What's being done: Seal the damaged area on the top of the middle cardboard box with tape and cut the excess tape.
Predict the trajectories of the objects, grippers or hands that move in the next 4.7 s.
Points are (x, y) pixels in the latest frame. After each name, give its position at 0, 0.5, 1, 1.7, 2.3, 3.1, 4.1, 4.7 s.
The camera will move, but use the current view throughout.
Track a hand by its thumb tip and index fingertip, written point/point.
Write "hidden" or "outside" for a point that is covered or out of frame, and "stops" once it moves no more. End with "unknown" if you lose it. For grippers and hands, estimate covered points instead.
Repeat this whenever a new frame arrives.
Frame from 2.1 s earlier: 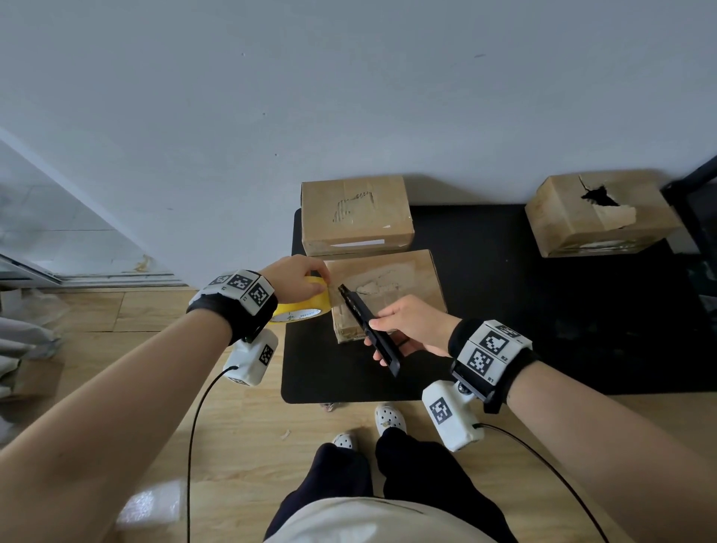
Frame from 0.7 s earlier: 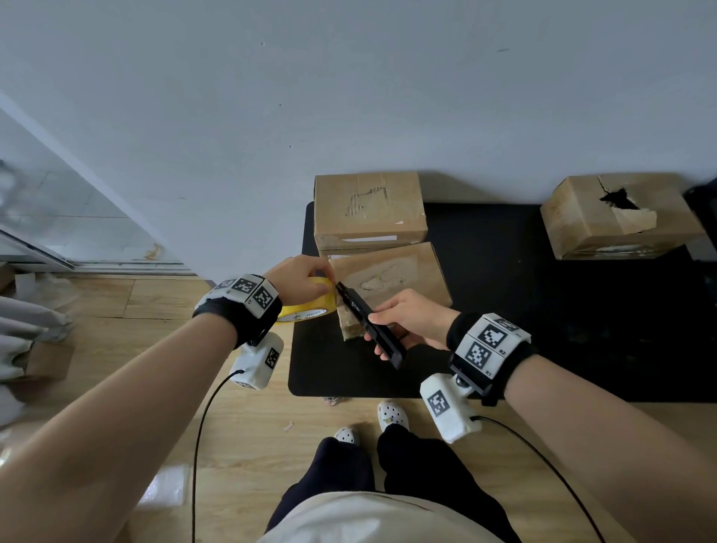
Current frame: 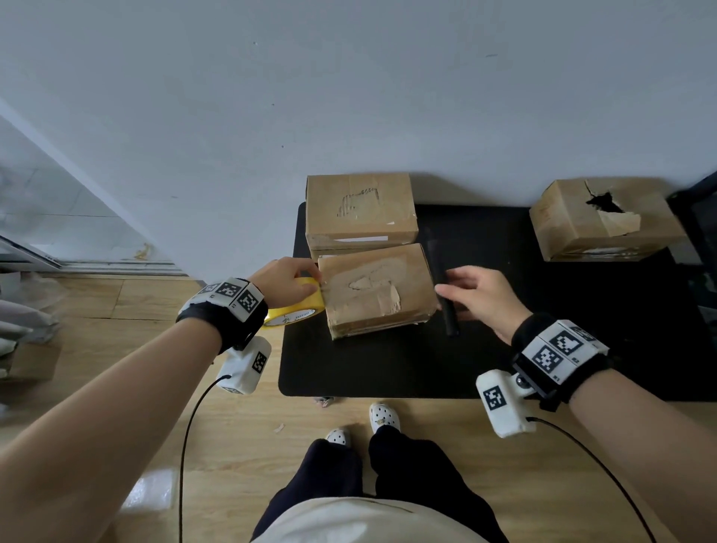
yellow tape roll: (295, 306) (294, 302) (295, 297) (296, 297) (265, 290) (301, 284) (278, 310) (288, 314)
black utility knife: (440, 287) (454, 311) (452, 307) (449, 300) stops
left hand: (314, 283)/(321, 278) (312, 285)/(322, 278) (312, 283)/(323, 278) (313, 279)/(322, 276) (286, 276)/(295, 272) (315, 276)/(309, 256) (312, 295)/(284, 302) (320, 300)/(291, 309)
right hand: (438, 288)/(439, 278) (449, 319)/(463, 318) (404, 278)/(401, 247) (374, 301)/(376, 264) (334, 326)/(328, 275) (340, 259)/(340, 258) (410, 285)/(411, 291) (411, 285)/(414, 289)

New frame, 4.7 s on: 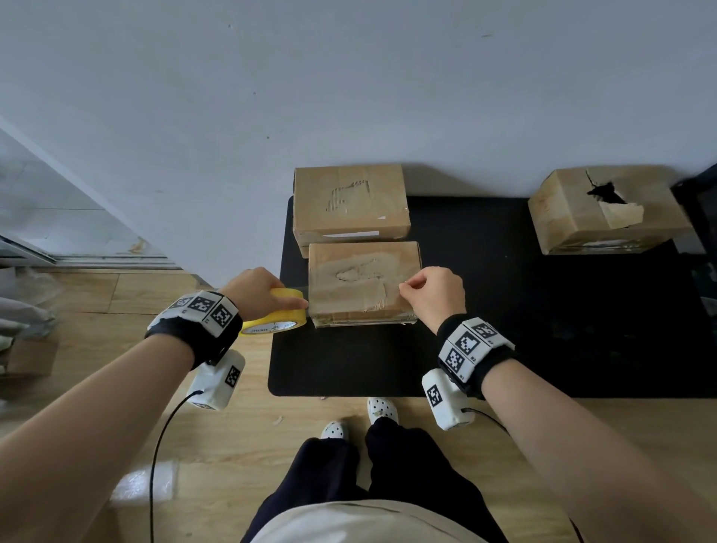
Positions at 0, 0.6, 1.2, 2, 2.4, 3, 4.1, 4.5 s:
black utility knife: (441, 298) (441, 298) (441, 298) (444, 305) (448, 294) (384, 344) (386, 367) (413, 365)
left hand: (308, 299)/(278, 308) (308, 296)/(301, 289) (307, 291)/(310, 287) (310, 289)/(313, 285) (309, 289)/(313, 282) (304, 292)/(315, 285) (306, 291)/(321, 285) (303, 288)/(317, 279)
right hand: (402, 282)/(406, 286) (375, 292)/(383, 269) (374, 333)/(368, 283) (434, 318)/(454, 301) (444, 296)/(457, 287) (386, 340)/(377, 346) (384, 358)/(378, 369) (431, 381)/(420, 359)

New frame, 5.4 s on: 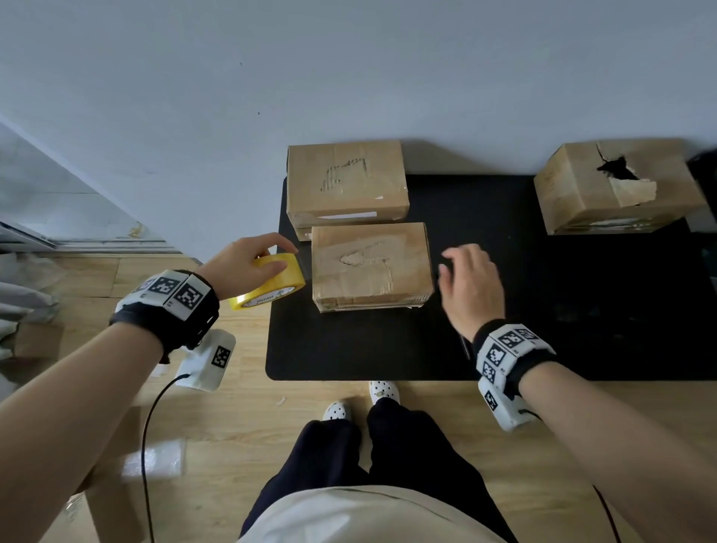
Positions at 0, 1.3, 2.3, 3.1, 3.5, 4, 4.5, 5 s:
yellow tape roll: (268, 282) (269, 277) (260, 271) (246, 264) (248, 265) (249, 270) (249, 273) (247, 280)
left hand: (285, 259)/(297, 250) (285, 251)/(300, 242) (291, 261)/(262, 266) (271, 254)/(254, 261) (273, 253)/(258, 260) (275, 257)/(261, 262) (275, 259)/(259, 266) (274, 265)/(258, 273)
right hand: (438, 269)/(446, 254) (383, 312)/(389, 233) (372, 221)/(371, 219) (383, 253)/(387, 257) (377, 252)/(391, 248) (357, 256)/(372, 233) (343, 294)/(352, 247) (317, 317)/(314, 239)

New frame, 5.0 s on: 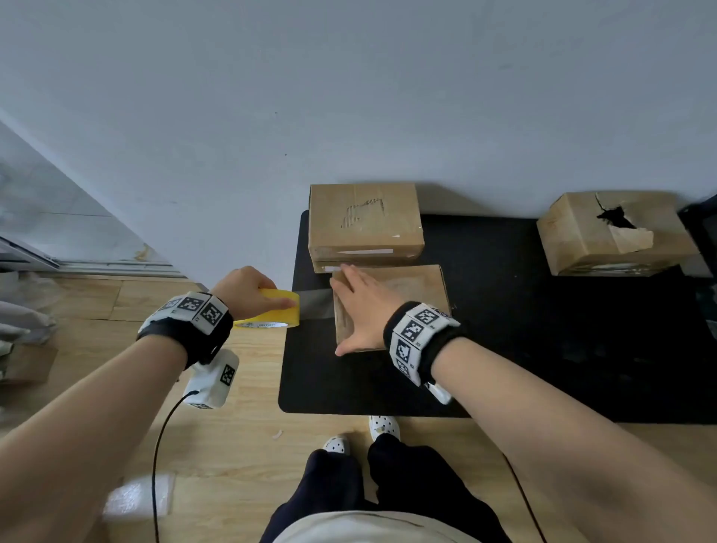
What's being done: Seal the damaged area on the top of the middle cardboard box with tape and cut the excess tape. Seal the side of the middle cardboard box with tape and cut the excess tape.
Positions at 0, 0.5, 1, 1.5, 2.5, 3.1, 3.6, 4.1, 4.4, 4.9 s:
yellow tape roll: (268, 310) (229, 294) (297, 254) (353, 257) (297, 274) (298, 283) (297, 290) (300, 275) (344, 284) (374, 290)
small cardboard box with taped patch: (391, 307) (346, 296) (370, 290) (394, 292) (395, 290) (393, 290) (388, 298) (359, 301) (372, 310) (372, 313)
left hand: (295, 297)/(278, 304) (269, 278)/(221, 289) (320, 227)/(302, 236) (371, 228)/(330, 235) (320, 262)/(315, 262) (319, 267)/(312, 274) (320, 273)/(313, 280) (324, 254)/(285, 265) (367, 266)/(337, 272) (395, 282)/(387, 280)
right hand: (336, 349)/(334, 272) (319, 337)/(306, 253) (377, 316)/(385, 227) (404, 323)/(409, 230) (410, 328)/(410, 231) (380, 306)/(389, 246) (356, 329)/(343, 240) (371, 322)/(369, 240) (400, 345)/(405, 262) (397, 355)/(400, 267)

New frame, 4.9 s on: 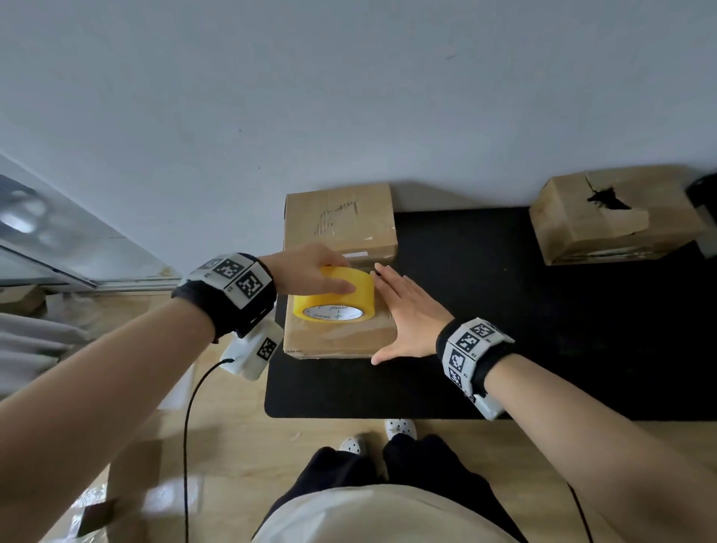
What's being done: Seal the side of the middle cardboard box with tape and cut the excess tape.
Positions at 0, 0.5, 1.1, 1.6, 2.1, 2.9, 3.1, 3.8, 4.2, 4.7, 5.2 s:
yellow tape roll: (334, 296) (322, 299) (238, 310) (253, 315) (254, 322) (252, 324) (255, 325) (232, 309) (244, 266) (324, 241) (343, 240)
small cardboard box with taped patch: (342, 318) (340, 319) (345, 317) (346, 316) (344, 315) (342, 317) (341, 316) (327, 309) (319, 295) (360, 295) (389, 288)
left hand: (354, 287)/(349, 285) (326, 294)/(312, 295) (271, 306)/(245, 310) (279, 313)/(264, 312) (273, 311)/(267, 310) (267, 316)/(266, 312) (266, 316)/(268, 310) (252, 293)/(244, 296) (268, 252)/(252, 254) (347, 223)/(348, 220) (368, 223)/(347, 234)
right hand: (368, 359)/(370, 270) (371, 353)/(373, 269) (380, 354)/(378, 270) (382, 355)/(378, 271) (293, 356)/(301, 293) (359, 349)/(379, 285) (350, 357)/(371, 281) (294, 349)/(280, 271) (317, 326)/(305, 241) (363, 324)/(366, 237) (398, 315)/(405, 230)

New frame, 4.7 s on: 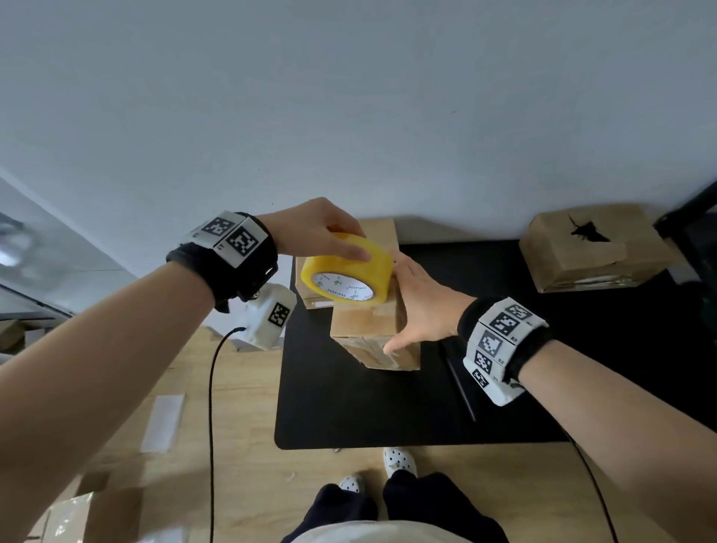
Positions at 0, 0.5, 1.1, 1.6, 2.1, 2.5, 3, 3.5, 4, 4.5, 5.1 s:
yellow tape roll: (346, 270) (365, 269) (312, 288) (320, 296) (315, 301) (320, 307) (295, 302) (333, 312) (375, 322) (341, 321) (343, 318)
small cardboard box with taped patch: (375, 320) (403, 314) (404, 310) (401, 308) (400, 308) (403, 309) (371, 329) (355, 336) (368, 348) (371, 339) (374, 339)
left hand: (369, 253)/(368, 251) (391, 253)/(366, 263) (345, 285)/(319, 288) (347, 290)/(326, 296) (344, 294)/(323, 302) (348, 298)/(332, 306) (324, 290)/(296, 295) (349, 290)/(319, 301) (402, 314)/(388, 314) (375, 319)/(371, 297) (376, 315)/(372, 304)
right hand: (379, 348)/(379, 267) (412, 340)/(413, 260) (418, 342)/(418, 260) (402, 340)/(405, 253) (369, 341)/(381, 272) (382, 344)/(405, 261) (359, 343)/(352, 267) (389, 370)/(390, 285) (397, 377)/(391, 300) (406, 372)/(397, 297) (443, 378)/(460, 343)

